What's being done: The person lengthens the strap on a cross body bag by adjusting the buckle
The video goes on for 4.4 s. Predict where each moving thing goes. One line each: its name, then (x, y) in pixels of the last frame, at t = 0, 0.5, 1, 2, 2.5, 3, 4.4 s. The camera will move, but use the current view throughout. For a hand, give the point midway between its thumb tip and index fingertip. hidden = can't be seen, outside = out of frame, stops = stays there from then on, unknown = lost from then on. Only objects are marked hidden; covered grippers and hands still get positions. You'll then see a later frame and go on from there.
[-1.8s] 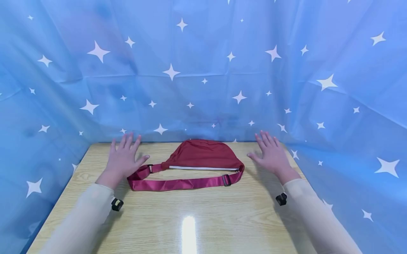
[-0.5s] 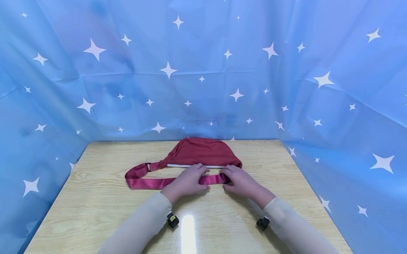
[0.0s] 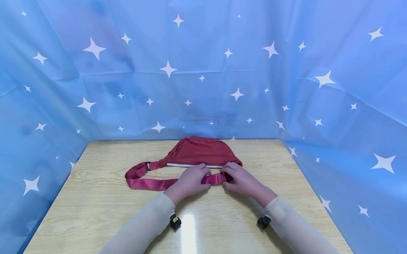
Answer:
left hand: (216, 181) (218, 176) (222, 176) (219, 176) (214, 175) (218, 175) (221, 177)

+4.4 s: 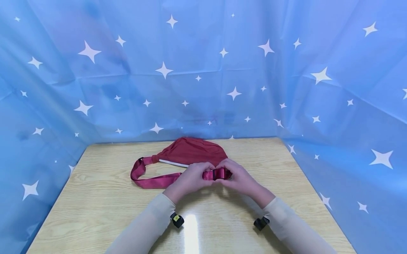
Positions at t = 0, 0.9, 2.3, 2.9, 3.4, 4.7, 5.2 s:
left hand: (220, 177) (216, 176) (214, 176) (214, 176) (210, 175) (208, 173) (206, 171)
right hand: (221, 176) (217, 173) (223, 173) (221, 180) (226, 176) (222, 178) (230, 178)

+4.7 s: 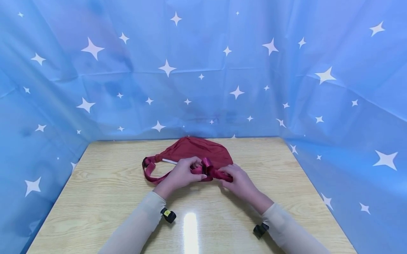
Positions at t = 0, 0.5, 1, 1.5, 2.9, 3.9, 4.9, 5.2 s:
left hand: (210, 172) (208, 170) (208, 170) (207, 169) (204, 169) (198, 169) (200, 168) (196, 170)
right hand: (224, 177) (232, 177) (219, 172) (226, 171) (228, 171) (208, 170) stops

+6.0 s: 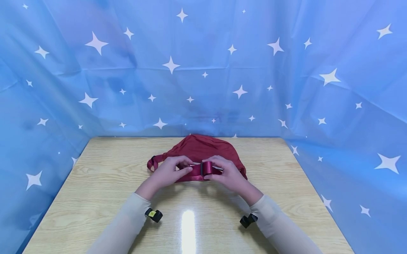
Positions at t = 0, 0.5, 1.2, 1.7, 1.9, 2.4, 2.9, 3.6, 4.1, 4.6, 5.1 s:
left hand: (198, 168) (201, 170) (194, 171) (202, 170) stops
right hand: (208, 171) (208, 173) (208, 172) (207, 173) (208, 173) (209, 169) (205, 169) (204, 169) (203, 167) (203, 164) (207, 161)

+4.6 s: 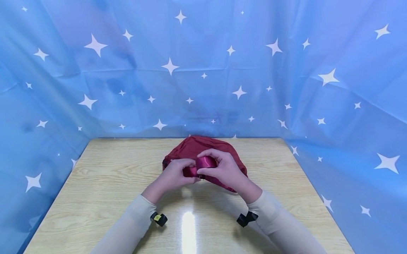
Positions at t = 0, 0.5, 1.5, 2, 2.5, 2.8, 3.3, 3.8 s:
left hand: (204, 175) (204, 173) (202, 169) (198, 167) (199, 167) (196, 165) stops
right hand: (202, 165) (207, 161) (227, 180) (235, 179) (224, 179) (223, 178) (227, 180) (215, 179)

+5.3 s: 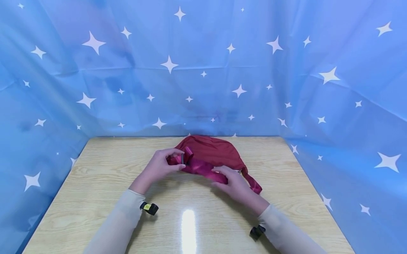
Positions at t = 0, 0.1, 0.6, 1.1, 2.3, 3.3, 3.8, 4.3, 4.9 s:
left hand: (189, 161) (189, 161) (190, 161) (192, 162) (189, 161) (191, 166) (196, 167) (187, 169) (189, 168)
right hand: (216, 178) (220, 178) (231, 179) (206, 171) (218, 171) (203, 168) stops

